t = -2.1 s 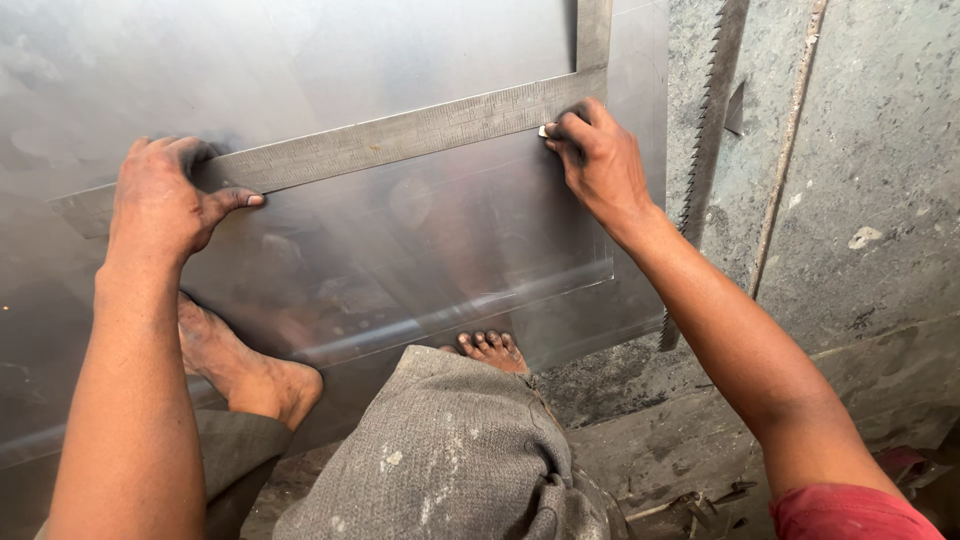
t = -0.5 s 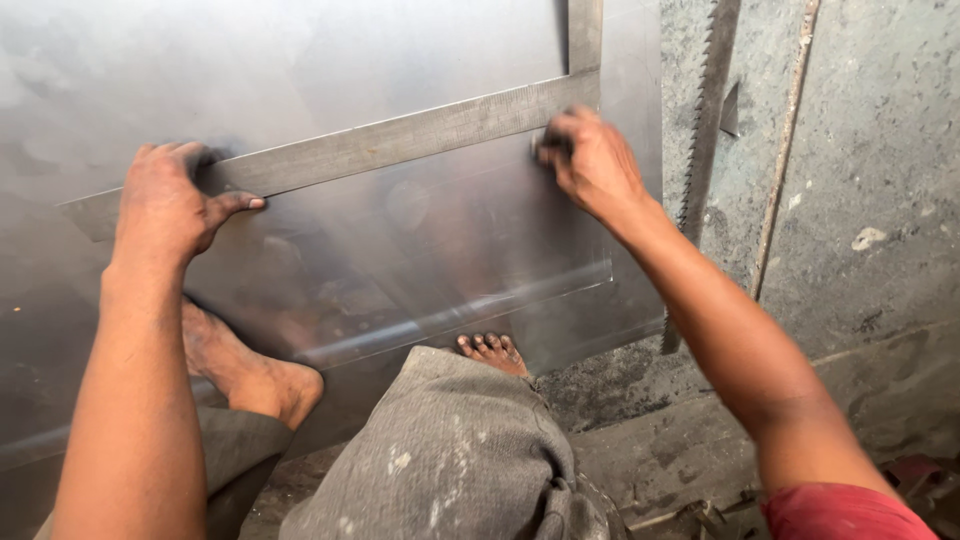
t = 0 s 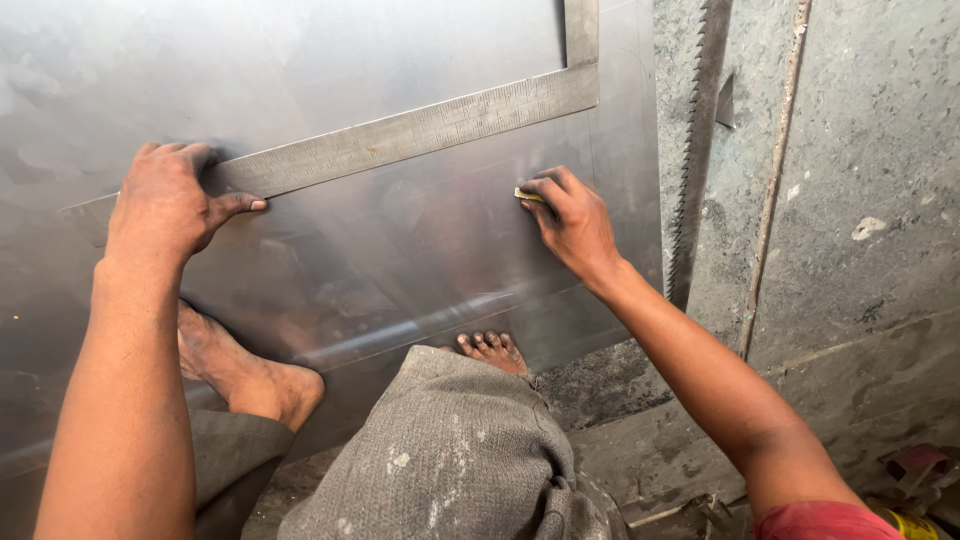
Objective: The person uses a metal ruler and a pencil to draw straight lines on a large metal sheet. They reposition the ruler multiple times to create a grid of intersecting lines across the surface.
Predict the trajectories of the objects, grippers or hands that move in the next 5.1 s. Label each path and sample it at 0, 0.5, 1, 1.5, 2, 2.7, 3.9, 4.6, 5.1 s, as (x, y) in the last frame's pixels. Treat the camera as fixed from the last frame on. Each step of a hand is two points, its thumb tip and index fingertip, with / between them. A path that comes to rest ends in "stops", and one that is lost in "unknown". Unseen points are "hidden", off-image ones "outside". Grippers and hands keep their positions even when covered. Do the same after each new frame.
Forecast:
small yellow marking tool: (530, 195) (524, 151) (505, 141) (517, 147) (501, 135) (517, 190) (501, 152) stops
right hand: (527, 199)/(528, 184) (517, 157)/(522, 140) (514, 143)/(516, 141) (513, 157)/(516, 143) (509, 146)/(513, 145) (511, 197)/(510, 181) (493, 157)/(495, 140) (518, 220)/(527, 212) (493, 159)/(493, 148)

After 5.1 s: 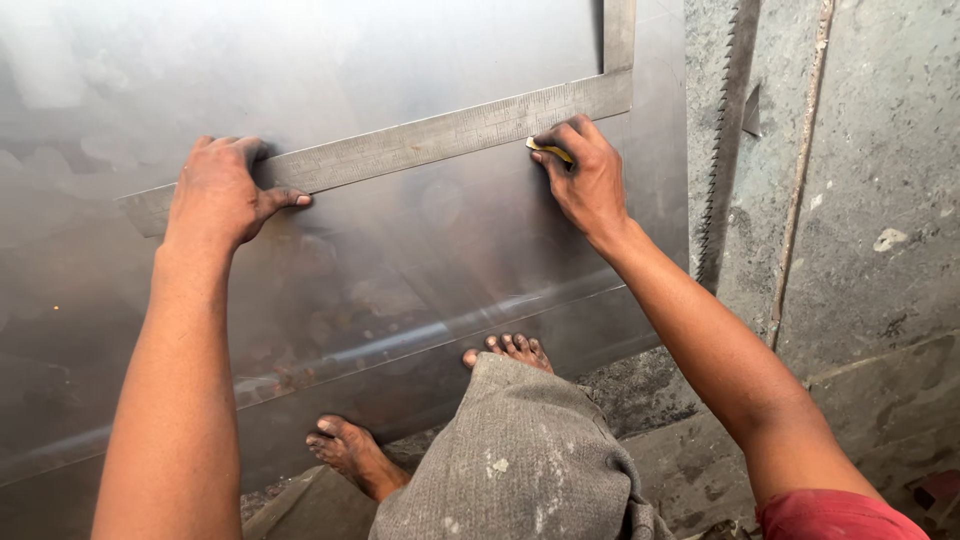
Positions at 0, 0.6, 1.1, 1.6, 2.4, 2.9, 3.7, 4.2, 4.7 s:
L-shaped metal square ruler: (423, 141) (423, 140) (332, 172) (304, 190) (309, 183) (281, 194) (242, 218) (229, 213) (228, 212)
small yellow marking tool: (547, 148) (543, 192) hidden hidden hidden hidden (87, 311) (91, 288) (65, 291)
left hand: (312, 205)/(267, 158) (306, 206)/(260, 162) (165, 266)/(102, 217) (107, 278)/(49, 235) (95, 274)/(39, 244) (84, 281)/(32, 241) (55, 293)/(5, 255) (49, 295)/outside (56, 294)/(9, 247)
right hand: (540, 154)/(542, 143) (526, 197)/(531, 192) (523, 166)/(551, 118) (478, 194)/(483, 187) (474, 190)/(480, 184) (454, 202)/(465, 178) (88, 312)/(71, 297) (89, 297)/(76, 283) (67, 299)/(56, 287)

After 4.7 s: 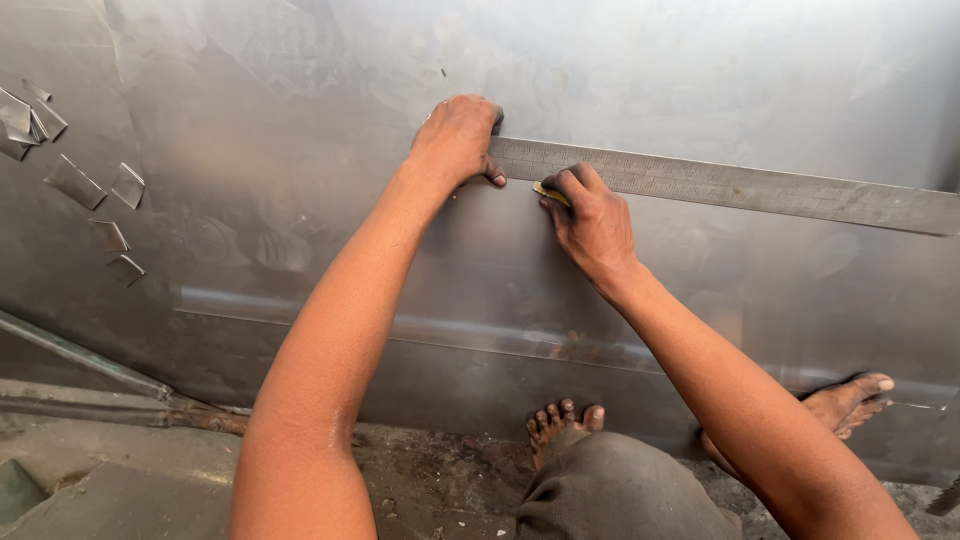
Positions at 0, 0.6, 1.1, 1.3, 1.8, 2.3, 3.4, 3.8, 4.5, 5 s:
small yellow marking tool: (550, 193) (538, 192) (537, 189) (536, 188) (532, 185) (528, 182) (532, 190) (526, 186) (535, 189) (797, 199)
right hand: (544, 201)/(549, 187) (543, 199)/(546, 191) (545, 197)/(549, 195) (543, 263)/(555, 259) (526, 195)/(530, 179) (536, 193)/(536, 190) (528, 197)/(532, 184) (531, 194)/(535, 188) (530, 194)/(533, 181) (605, 296)/(609, 284)

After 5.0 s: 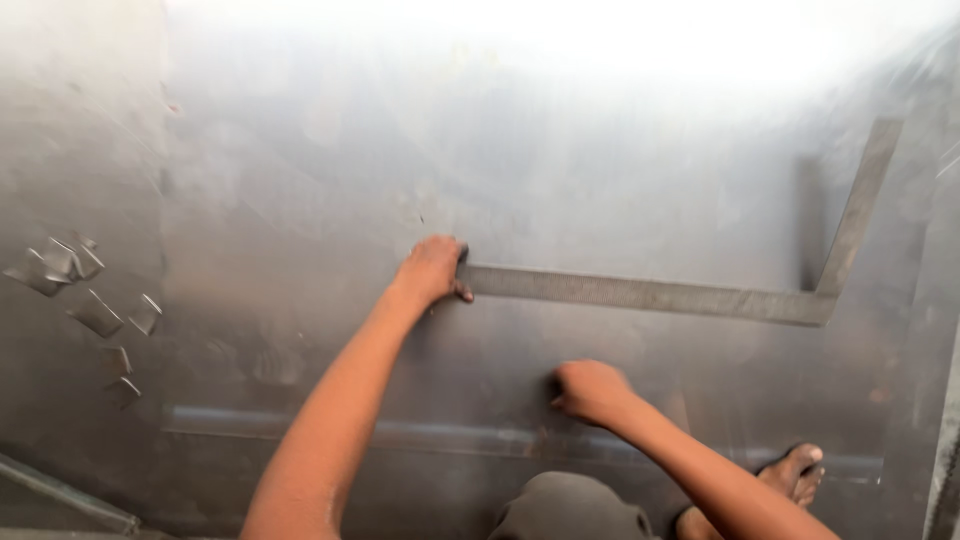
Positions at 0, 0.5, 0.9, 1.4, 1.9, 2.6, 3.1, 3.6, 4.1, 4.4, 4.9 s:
L-shaped metal square ruler: (648, 294) (654, 300) (656, 301) (614, 298) (603, 292) (584, 289) (605, 291) (550, 291) (609, 290) (605, 290) (597, 290)
small yellow marking tool: (688, 303) (899, 302) (863, 317) (786, 297) (782, 296) (791, 291) (798, 342) (795, 326) (752, 333) (741, 332) (737, 335)
left hand: (469, 301)/(454, 262) (467, 308)/(455, 268) (468, 300)/(455, 262) (440, 307)/(415, 266) (437, 302)/(419, 266) (437, 306)/(414, 278) (431, 299)/(409, 271) (439, 300)/(416, 273) (435, 297)/(413, 262) (435, 299)/(409, 262) (426, 289)/(407, 252)
right hand: (561, 391)/(563, 381) (909, 323)/(911, 306) (832, 318)/(857, 303) (753, 308)/(785, 297) (752, 307)/(784, 298) (771, 300)/(788, 285) (784, 339)/(796, 336) (787, 332)/(796, 321) (748, 339)/(754, 320) (746, 343)/(750, 340) (740, 342)/(744, 337)

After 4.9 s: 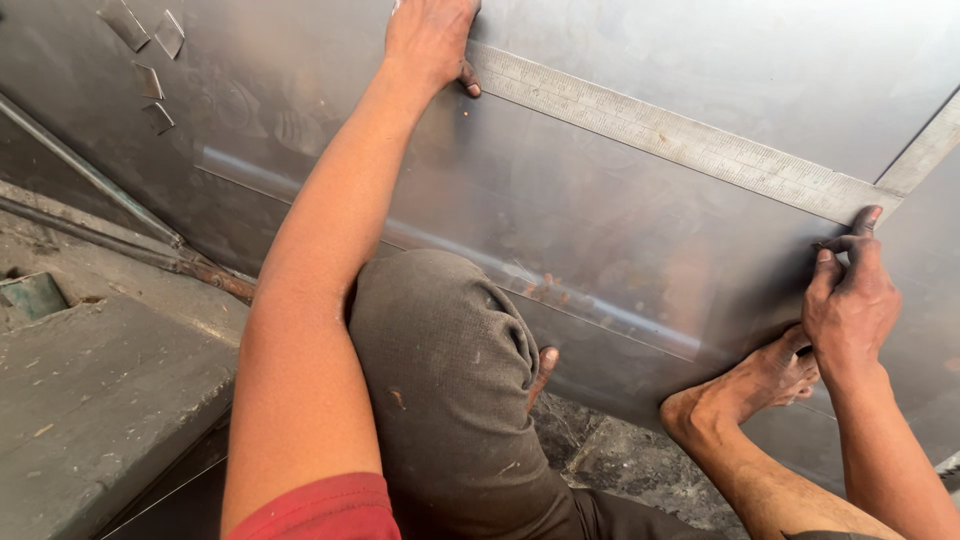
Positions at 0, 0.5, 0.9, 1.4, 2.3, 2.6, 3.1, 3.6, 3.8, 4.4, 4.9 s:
L-shaped metal square ruler: (675, 138) (695, 148) (707, 140) (730, 149) (729, 150) (730, 151) (730, 158) (746, 155) (669, 141) (658, 138) (694, 148)
small yellow marking tool: (830, 246) (868, 250) (901, 254) (944, 259) (926, 261) (920, 261) outside outside outside outside outside
left hand: (468, 81)/(454, 23) (652, 100)/(684, 23) (877, 221)/(928, 81) (877, 222)/(941, 76) (875, 222)/(938, 77) (876, 223)/(937, 75) (877, 224)/(938, 79) (746, 159)/(782, 81) (552, 126)/(569, 56) (520, 128)/(554, 65) (596, 143)/(581, 88)
right hand: (827, 256)/(837, 251) (836, 260)/(855, 243) (855, 261)/(897, 233) (935, 264)/(959, 255) (855, 304)/(850, 300) (912, 264)/(927, 259) (860, 285)/(865, 287) outside outside stops

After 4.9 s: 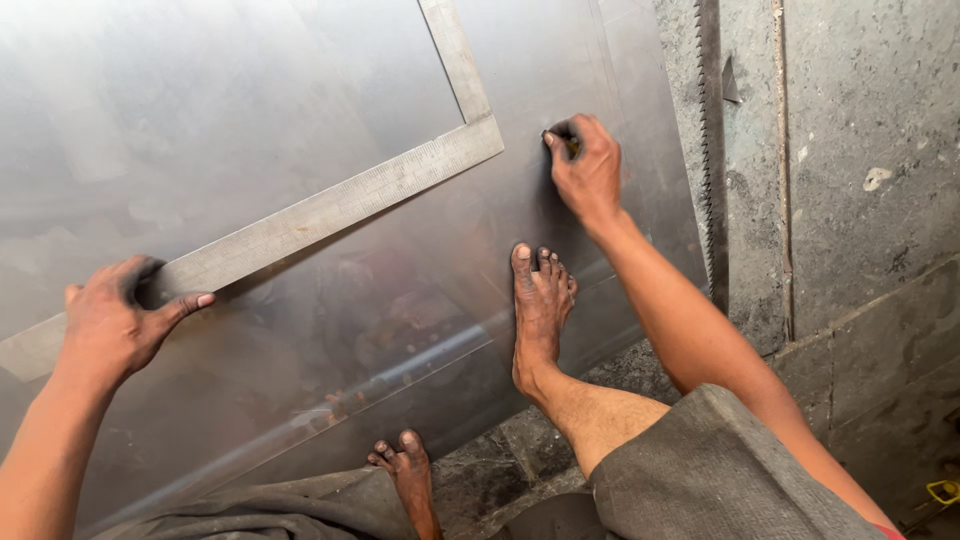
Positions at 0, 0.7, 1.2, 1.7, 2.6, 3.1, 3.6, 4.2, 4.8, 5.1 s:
L-shaped metal square ruler: (300, 224) (320, 211) (322, 214) (320, 215) (321, 213) (321, 214) (316, 216) (319, 218) (245, 228) outside
small yellow marking tool: (567, 143) (515, 181) (501, 177) (495, 170) (504, 174) (487, 169) (494, 172) (486, 194) (670, 130) (755, 101)
left hand: (205, 304)/(153, 277) (217, 286)/(179, 259) (216, 288)/(181, 256) (215, 288)/(180, 261) (216, 287)/(179, 257) (216, 286)/(176, 256) (215, 288)/(177, 259) (212, 297)/(173, 269) (124, 374)/(69, 347) (254, 406)/(200, 401)
right hand: (556, 129)/(562, 128) (506, 186)/(505, 170) (491, 183)/(493, 166) (486, 178)/(488, 162) (495, 183)/(498, 167) (490, 173)/(493, 165) (490, 184)/(494, 173) (487, 205)/(488, 194) (619, 190)/(641, 180) (725, 98)/(764, 82)

